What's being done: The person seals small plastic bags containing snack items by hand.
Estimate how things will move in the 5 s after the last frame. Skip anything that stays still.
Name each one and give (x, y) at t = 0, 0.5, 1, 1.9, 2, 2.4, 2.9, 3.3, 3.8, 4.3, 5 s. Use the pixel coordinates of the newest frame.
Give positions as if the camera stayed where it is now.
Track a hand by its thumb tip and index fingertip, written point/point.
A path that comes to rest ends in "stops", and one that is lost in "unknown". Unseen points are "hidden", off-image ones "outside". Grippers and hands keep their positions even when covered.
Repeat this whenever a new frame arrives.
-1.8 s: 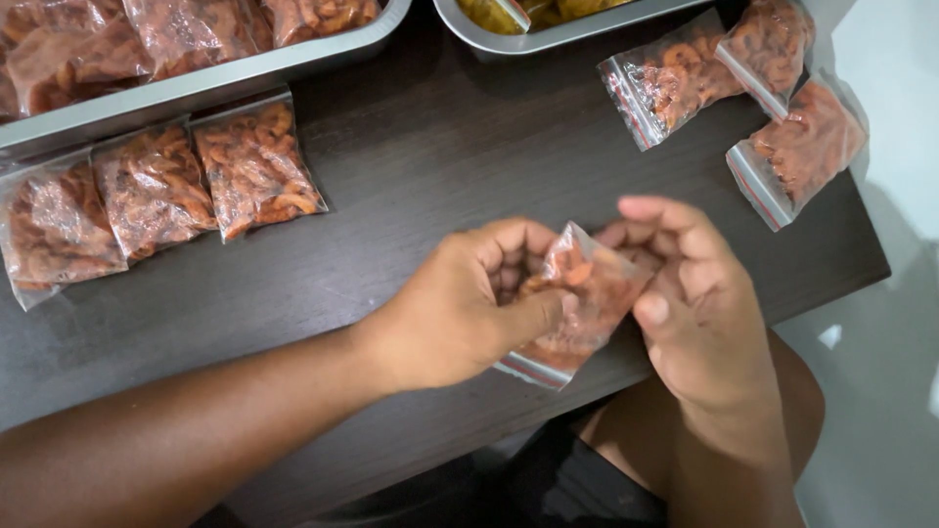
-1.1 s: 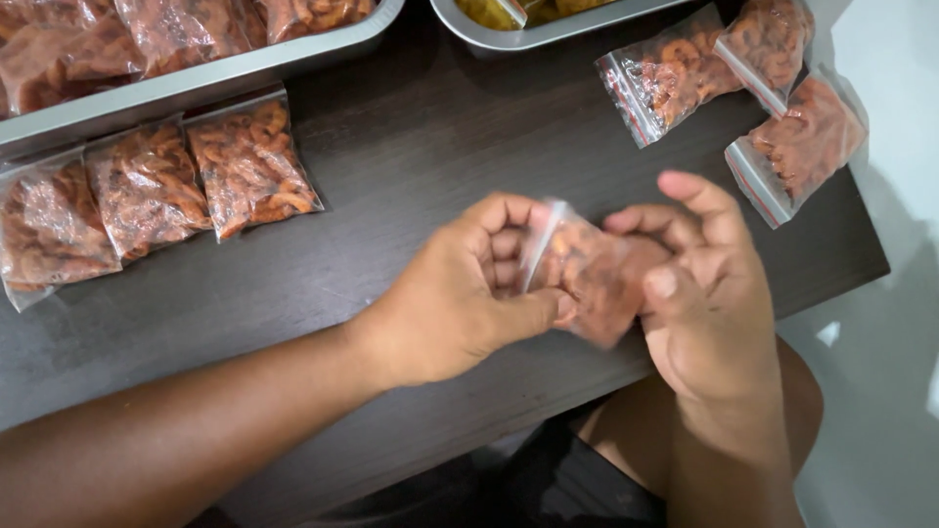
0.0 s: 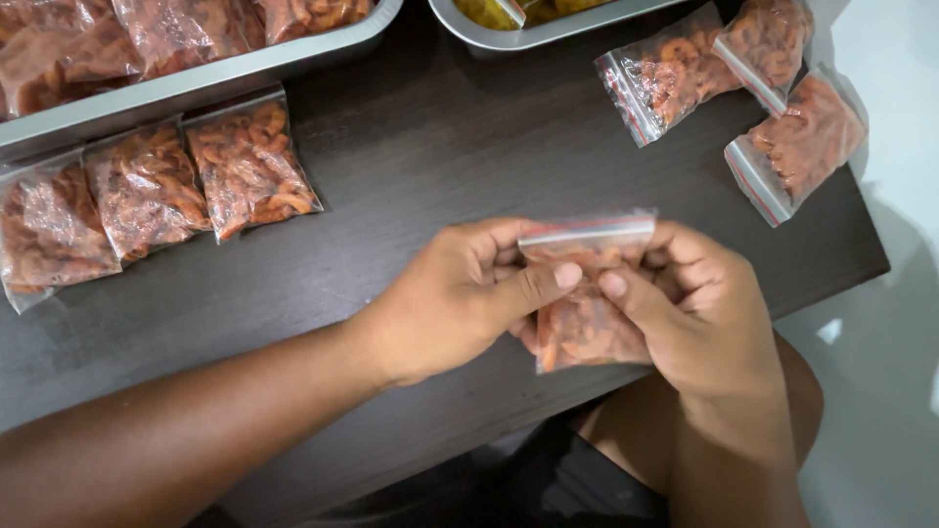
small zip bag of orange snacks: (590, 293) (609, 291) (582, 292) (591, 280) (595, 288) (583, 310) (597, 281) (586, 287) (591, 305) (593, 289) (592, 315)
left hand: (573, 277)/(587, 264) (581, 326)/(576, 317) (571, 320)/(574, 292) (576, 307)/(566, 284) (578, 311)/(567, 298) (582, 329)/(589, 264) (579, 321)/(585, 254) (576, 302)/(584, 289) (580, 305)/(588, 264) (579, 298)/(587, 278) (576, 291)/(599, 272)
right hand: (605, 276)/(601, 237) (667, 280)/(631, 225) (653, 283)/(672, 192) (624, 279)/(628, 226) (630, 288)/(625, 206) (657, 288)/(630, 225) (635, 275)/(656, 276) (605, 311)/(611, 244) (617, 286)/(606, 256) (624, 277)/(610, 257) (615, 288)/(602, 270)

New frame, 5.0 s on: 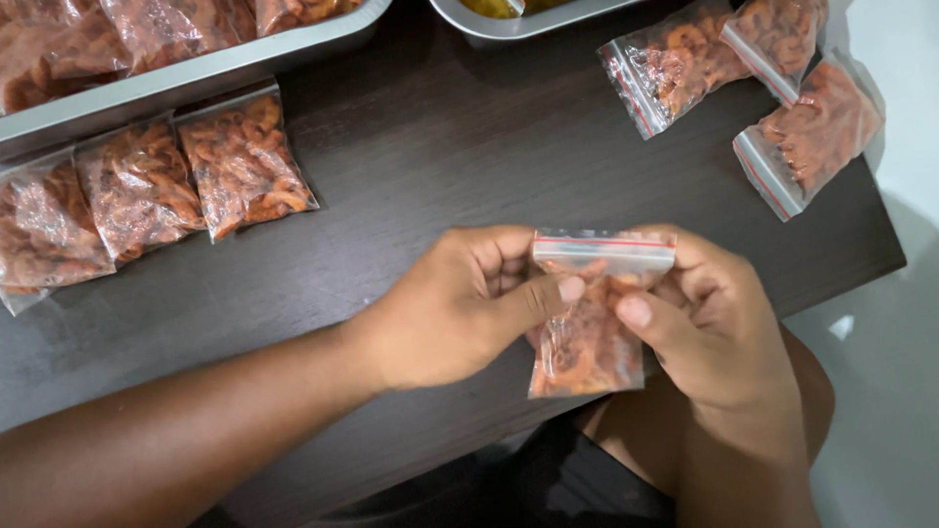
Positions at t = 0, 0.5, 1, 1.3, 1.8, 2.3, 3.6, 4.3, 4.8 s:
small zip bag of orange snacks: (594, 315) (611, 324) (599, 276) (597, 280) (592, 296) (595, 305) (581, 305) (586, 270) (599, 282)
left hand: (577, 292)/(601, 271) (587, 322)/(595, 275) (585, 315)/(587, 253) (579, 315)/(568, 206) (572, 283)/(572, 270) (582, 296)/(582, 288) (555, 281)/(577, 263) (565, 272)/(561, 265) (569, 302)/(571, 274)
right hand: (618, 288)/(605, 268) (609, 283)/(613, 270) (630, 271)/(643, 236) (615, 276)/(629, 227) (618, 285)/(620, 199) (627, 293)/(627, 204) (600, 297)/(603, 246) (617, 288)/(613, 238) (734, 304)/(620, 211)

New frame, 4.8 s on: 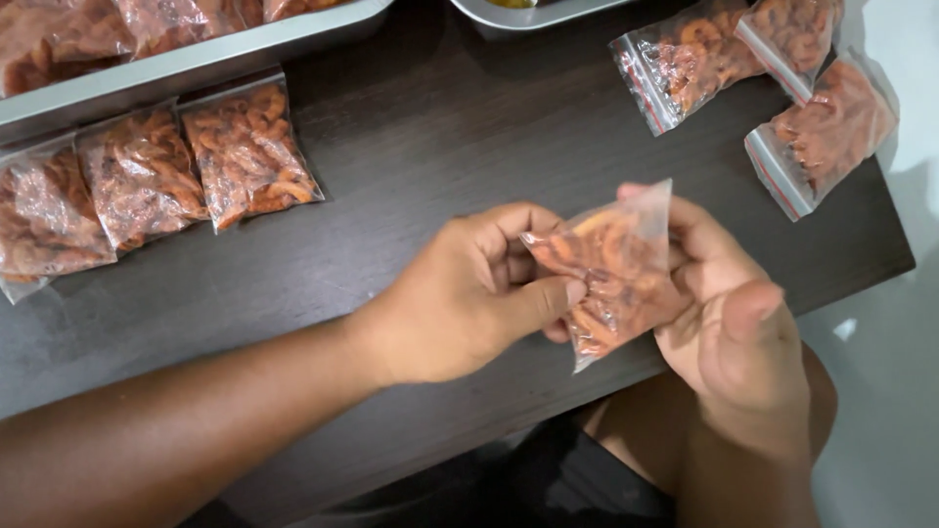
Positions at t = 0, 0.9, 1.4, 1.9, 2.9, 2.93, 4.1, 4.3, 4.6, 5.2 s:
small zip bag of orange snacks: (609, 276) (611, 278) (615, 258) (614, 266) (604, 274) (602, 278) (616, 293) (614, 307) (623, 317) (589, 280)
left hand: (578, 296)/(581, 268) (579, 300)/(587, 212) (580, 293)/(586, 271) (585, 292)/(598, 264) (587, 277)/(590, 265) (584, 274)/(583, 267) (577, 309)/(581, 231) (583, 304)/(570, 206) (596, 310)/(597, 281) (584, 321)/(585, 294)
right hand: (749, 299)/(630, 206) (657, 290)/(648, 281) (670, 278)/(643, 250) (684, 284)/(622, 254) (668, 288)/(691, 167) (685, 295)/(695, 162) (680, 298)/(652, 205) (628, 288)/(637, 256) (638, 278)/(644, 245) (657, 268)/(661, 186)

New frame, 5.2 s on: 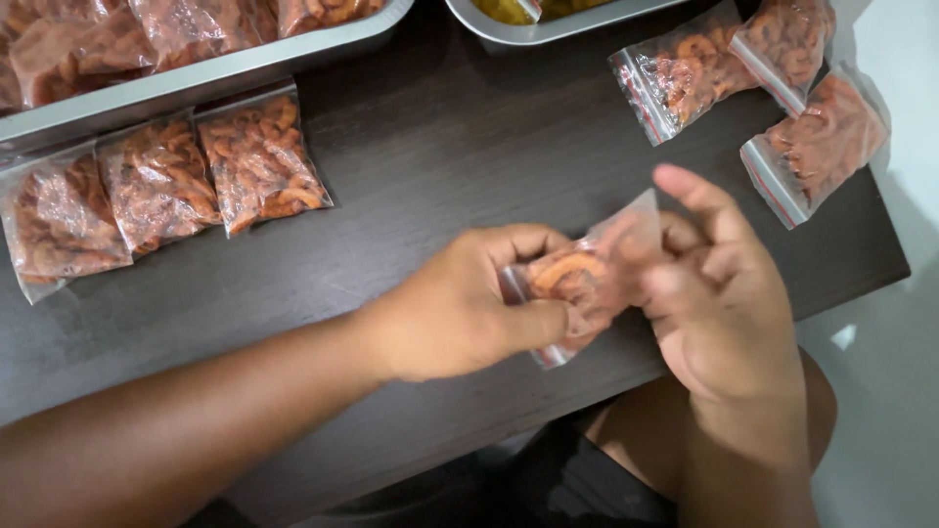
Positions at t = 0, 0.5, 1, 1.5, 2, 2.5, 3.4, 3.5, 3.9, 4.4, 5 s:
small zip bag of orange snacks: (584, 282) (601, 273) (610, 288) (593, 298) (611, 282) (604, 298) (627, 284) (622, 269) (498, 161) (497, 152) (366, 118)
left hand: (580, 322)/(581, 296) (579, 291)/(569, 210) (591, 297)/(586, 266) (586, 300)/(588, 280) (595, 309)/(598, 282) (593, 300)/(583, 306) (587, 311)/(601, 260) (579, 289)/(591, 249) (610, 443)/(619, 407) (541, 287)/(536, 197) (412, 182)/(396, 163)
right hand: (651, 270)/(655, 192) (641, 277)/(651, 251) (636, 282)/(643, 231) (664, 309)/(630, 233) (627, 304)/(617, 228) (630, 290)/(607, 265) (654, 285)/(665, 242) (654, 284)/(674, 212) (705, 283)/(682, 179) (690, 293)/(653, 221) (719, 265)/(703, 239)

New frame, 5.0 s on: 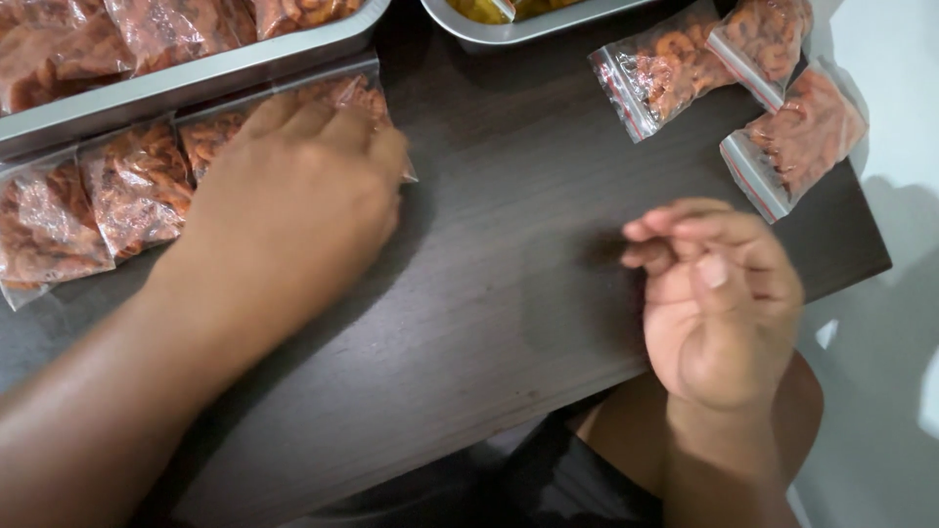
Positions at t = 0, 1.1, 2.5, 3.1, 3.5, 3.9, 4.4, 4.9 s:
small zip bag of orange snacks: (794, 141) (583, 293) (561, 280) (590, 292) (600, 323) (603, 319) (604, 296) (611, 336)
left hand: (392, 186)/(376, 168) (561, 344)/(563, 235) (563, 303)/(576, 252) (576, 312)/(572, 260) (580, 312)/(583, 253) (588, 324)/(592, 281) (580, 298)/(591, 258) (565, 322)/(576, 289)
right hand: (692, 262)/(677, 237) (604, 301)/(614, 284) (589, 296)/(576, 312) (621, 296)/(611, 264) (625, 303)/(630, 282) (636, 299)/(651, 288) (610, 305)/(639, 291) (617, 318)/(654, 299)

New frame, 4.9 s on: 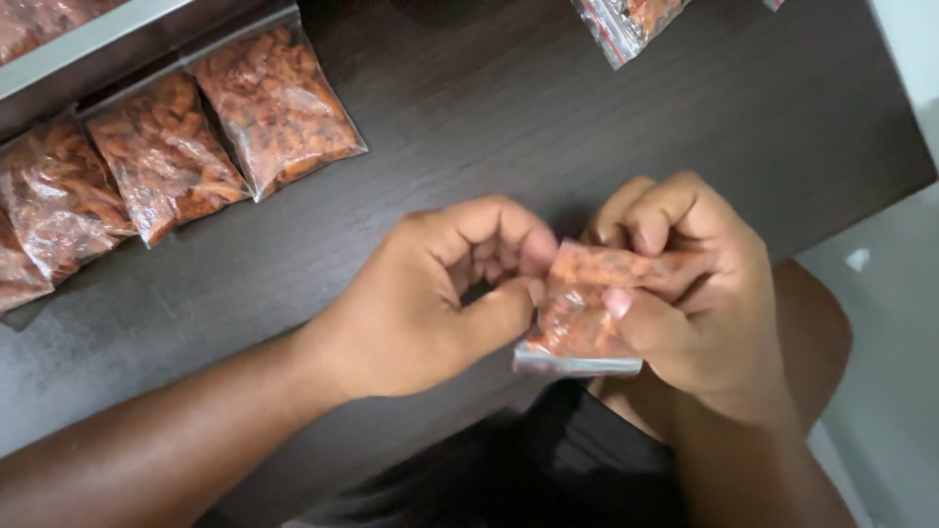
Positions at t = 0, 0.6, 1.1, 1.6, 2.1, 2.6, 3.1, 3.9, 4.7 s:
small zip bag of orange snacks: (594, 305) (545, 311) (553, 307) (556, 273) (557, 273) (551, 261) (569, 261) (565, 257) (581, 251)
left hand: (539, 296)/(548, 257) (539, 294)/(536, 202) (557, 295)/(555, 259) (542, 283)/(536, 216) (552, 293)/(553, 224) (542, 278)/(538, 199) (551, 285)/(549, 227) (539, 281)/(541, 244) (541, 281)/(535, 182)
right hand: (595, 287)/(639, 259) (579, 290)/(586, 252) (586, 299)/(609, 184) (584, 279)/(605, 213) (589, 277)/(612, 240) (579, 264)/(611, 187) (611, 244)/(671, 148) (651, 268)/(651, 158) (591, 260)/(617, 226)

